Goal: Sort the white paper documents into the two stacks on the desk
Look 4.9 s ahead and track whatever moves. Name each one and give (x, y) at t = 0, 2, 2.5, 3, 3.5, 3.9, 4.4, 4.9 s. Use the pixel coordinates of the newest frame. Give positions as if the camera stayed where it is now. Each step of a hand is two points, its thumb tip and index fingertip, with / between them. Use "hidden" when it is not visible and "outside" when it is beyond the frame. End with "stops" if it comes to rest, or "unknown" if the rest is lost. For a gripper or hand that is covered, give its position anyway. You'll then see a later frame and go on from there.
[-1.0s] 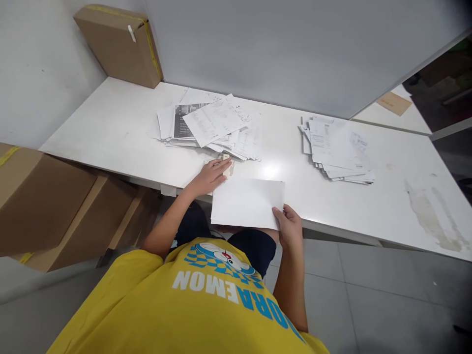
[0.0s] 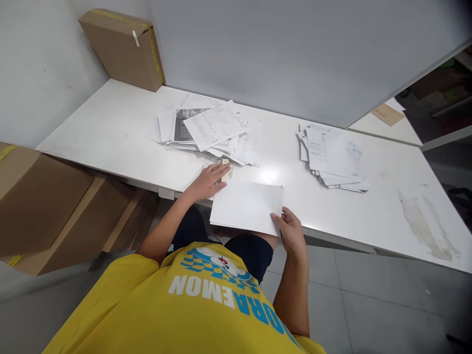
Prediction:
blank white paper set: (246, 207) (324, 161) stops
printed form paper set: (214, 128) (214, 128) (214, 128) (214, 135) (213, 134) (203, 143) (171, 192) (174, 192)
left hand: (227, 183)/(234, 167) (209, 169)/(213, 158) (201, 155)/(202, 142) (196, 152)/(205, 148) (196, 153)/(205, 146) (183, 164)/(201, 153) (167, 208)/(153, 193) (155, 195)/(156, 192)
right hand: (270, 212)/(271, 207) (328, 188)/(340, 183) (293, 165)/(296, 158) (242, 138)/(248, 130) (245, 139)/(243, 135) (247, 143)/(243, 150) (202, 180)/(201, 170) (201, 189)/(201, 181)

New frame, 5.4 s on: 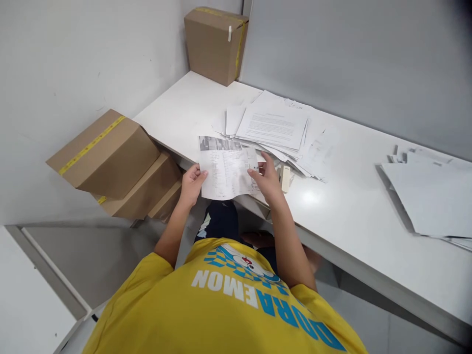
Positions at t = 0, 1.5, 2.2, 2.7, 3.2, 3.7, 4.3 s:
printed form paper set: (228, 170) (244, 133) (242, 138) (242, 142) (242, 139) (280, 167) (320, 222)
cream stapler: (285, 178) hidden hidden hidden hidden hidden (290, 169)
left hand: (209, 171)/(208, 167) (219, 133)/(216, 135) (215, 134)/(212, 135) (214, 134)/(211, 135) (217, 138)/(214, 137) (243, 160)/(238, 144) (297, 195)/(306, 176)
right hand: (249, 168)/(259, 151) (266, 145)/(272, 138) (270, 151)/(271, 147) (268, 151)/(272, 145) (263, 151)/(266, 148) (312, 183)/(309, 173) (345, 238)/(338, 230)

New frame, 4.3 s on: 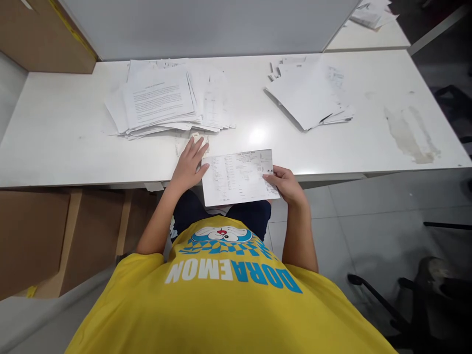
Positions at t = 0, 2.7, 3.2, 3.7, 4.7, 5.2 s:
printed form paper set: (240, 177) hidden (303, 93) stops
paper set with text paragraphs: (158, 98) (158, 98) (158, 98) (155, 92) (154, 105) (158, 109)
left hand: (212, 167)/(209, 145) (204, 164)/(204, 144) (202, 164)/(205, 143) (164, 127)/(154, 102) (147, 128)/(142, 105) (141, 132)/(147, 112)

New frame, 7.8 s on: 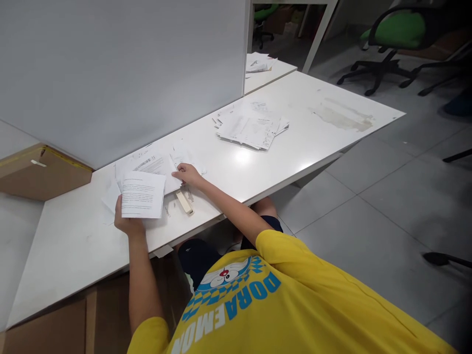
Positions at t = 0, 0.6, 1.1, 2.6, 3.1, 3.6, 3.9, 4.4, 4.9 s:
paper set with text paragraphs: hidden (155, 183) (156, 191) hidden (226, 192) (238, 185) (237, 178) (233, 175) (223, 170)
right hand: (171, 174)/(178, 173) (179, 157)/(185, 160) (192, 159)/(196, 162) (170, 173)/(166, 174) (243, 188)/(239, 178) (265, 176)/(265, 167) (262, 168)/(263, 164) (259, 172)/(258, 172) (265, 169)/(271, 166)

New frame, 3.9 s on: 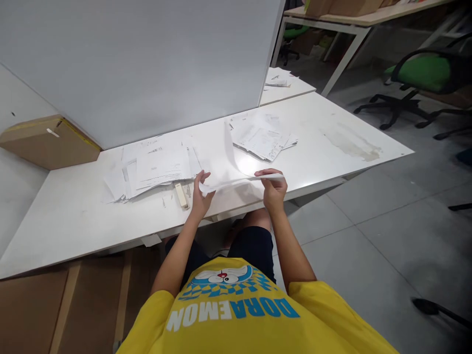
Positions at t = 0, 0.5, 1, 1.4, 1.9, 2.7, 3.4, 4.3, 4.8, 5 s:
paper set with text paragraphs: (237, 181) (235, 178) (227, 171) (228, 168) (229, 164) (231, 197) (214, 220) (246, 178) (255, 135) (258, 135)
cream stapler: (181, 196) (181, 196) (181, 196) (181, 196) (181, 196) (181, 196) (183, 199) (184, 201) (185, 205) (185, 205)
left hand: (215, 188)/(206, 171) (206, 184)/(206, 185) (199, 184)/(198, 179) (200, 179)/(201, 174) (206, 188)/(183, 174) (193, 203)/(185, 190) (184, 200)/(187, 192) (184, 202)/(182, 194) (181, 205)/(170, 189) (180, 203)/(171, 188)
right hand: (263, 176)/(265, 172) (259, 180)/(259, 180) (266, 178)/(273, 176) (252, 182)/(251, 179) (259, 167)/(260, 167) (253, 194)/(253, 194) (236, 211)/(234, 205) (266, 181)/(266, 175) (263, 147)/(284, 134) (270, 146)/(288, 140)

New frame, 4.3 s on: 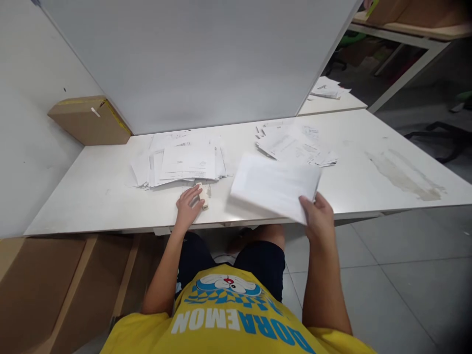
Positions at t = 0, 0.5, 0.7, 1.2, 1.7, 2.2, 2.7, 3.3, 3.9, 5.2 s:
paper set with text paragraphs: (275, 187) (290, 142) (293, 143) (291, 138) (295, 145) stops
sparsely printed paper set: (187, 161) (187, 161) (187, 161) (187, 161) (189, 162) (222, 171) (246, 193) (260, 216) (262, 205) (241, 232)
left hand: (203, 198)/(202, 190) (200, 200)/(191, 182) (200, 198)/(192, 182) (199, 198)/(193, 184) (179, 181)/(172, 171) (183, 180)/(177, 166) (175, 180)/(179, 174) (241, 232)/(233, 209) (232, 201)/(229, 190) (209, 235)/(208, 232)
right hand: (295, 194)/(296, 188) (295, 157)/(322, 146) (303, 157)/(326, 154) (275, 153)/(276, 149) (218, 168)/(221, 167) (248, 179)/(256, 178) (272, 200)/(277, 200) (286, 223)/(287, 215) (284, 207)/(288, 202) (269, 232)/(266, 224)

